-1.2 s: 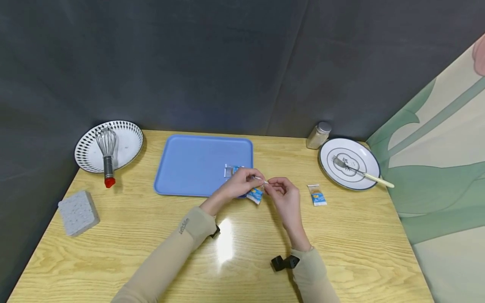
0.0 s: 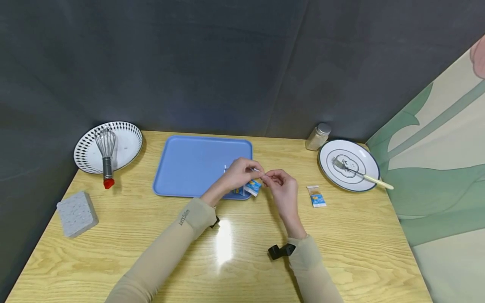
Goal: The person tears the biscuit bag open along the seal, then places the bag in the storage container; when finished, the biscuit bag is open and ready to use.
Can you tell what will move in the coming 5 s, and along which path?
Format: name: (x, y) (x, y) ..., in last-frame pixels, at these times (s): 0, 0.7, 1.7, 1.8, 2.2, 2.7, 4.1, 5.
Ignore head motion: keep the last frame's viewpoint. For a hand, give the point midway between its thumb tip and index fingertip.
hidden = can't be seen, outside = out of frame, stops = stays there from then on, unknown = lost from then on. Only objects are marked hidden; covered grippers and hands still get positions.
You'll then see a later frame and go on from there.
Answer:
small blue biscuit bag: (255, 185) (255, 181) (255, 181) (255, 182) (255, 182) (255, 183) (251, 184) (234, 178)
left hand: (270, 174) (267, 169) (267, 168) (267, 168) (266, 170) (266, 171) (261, 170) (234, 168)
right hand: (269, 176) (267, 171) (267, 176) (266, 177) (265, 180) (263, 184) (258, 191) (252, 175)

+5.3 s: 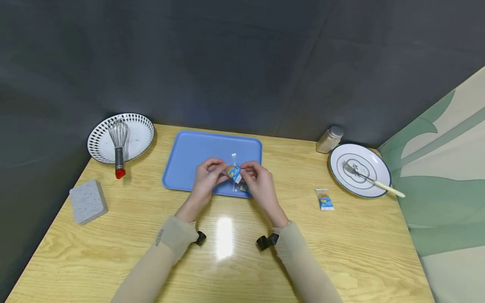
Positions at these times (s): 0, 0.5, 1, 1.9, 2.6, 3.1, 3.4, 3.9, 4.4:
small blue biscuit bag: (233, 173) (219, 168) stops
left hand: (232, 165) (218, 164) (215, 166) (218, 158) (283, 166) (312, 187) (323, 192) (330, 195) (319, 190)
right hand: (246, 170) (232, 164) (230, 164) (244, 152) (311, 169) (341, 189) (339, 196) (333, 196) (330, 192)

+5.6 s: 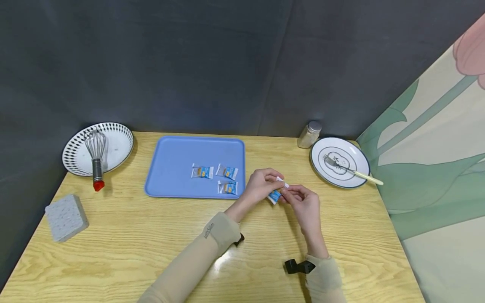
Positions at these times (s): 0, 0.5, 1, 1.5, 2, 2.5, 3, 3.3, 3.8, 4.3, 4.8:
small blue biscuit bag: (277, 193) (273, 192) (270, 191) (267, 189) (264, 186) (262, 185) (263, 183) (262, 183) (262, 184) (262, 184) (254, 183)
left hand: (289, 181) (288, 179) (285, 179) (281, 179) (278, 176) (275, 174) (274, 171) (272, 172) (273, 172) (272, 173) (266, 172)
right hand: (289, 190) (289, 184) (287, 183) (281, 182) (278, 179) (276, 178) (274, 178) (272, 180) (271, 184) (269, 188) (263, 189)

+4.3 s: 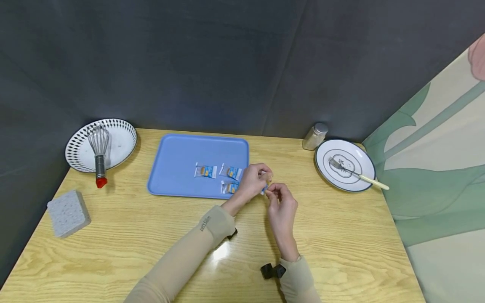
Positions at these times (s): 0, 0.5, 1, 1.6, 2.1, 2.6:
small blue biscuit bag: (266, 185) (258, 184) (258, 184) (249, 183) (228, 179) (210, 184)
left hand: (276, 175) (270, 173) (269, 171) (255, 169) (227, 169) (206, 181)
right hand: (273, 190) (267, 191) (265, 193) (275, 173) (242, 176) (226, 179)

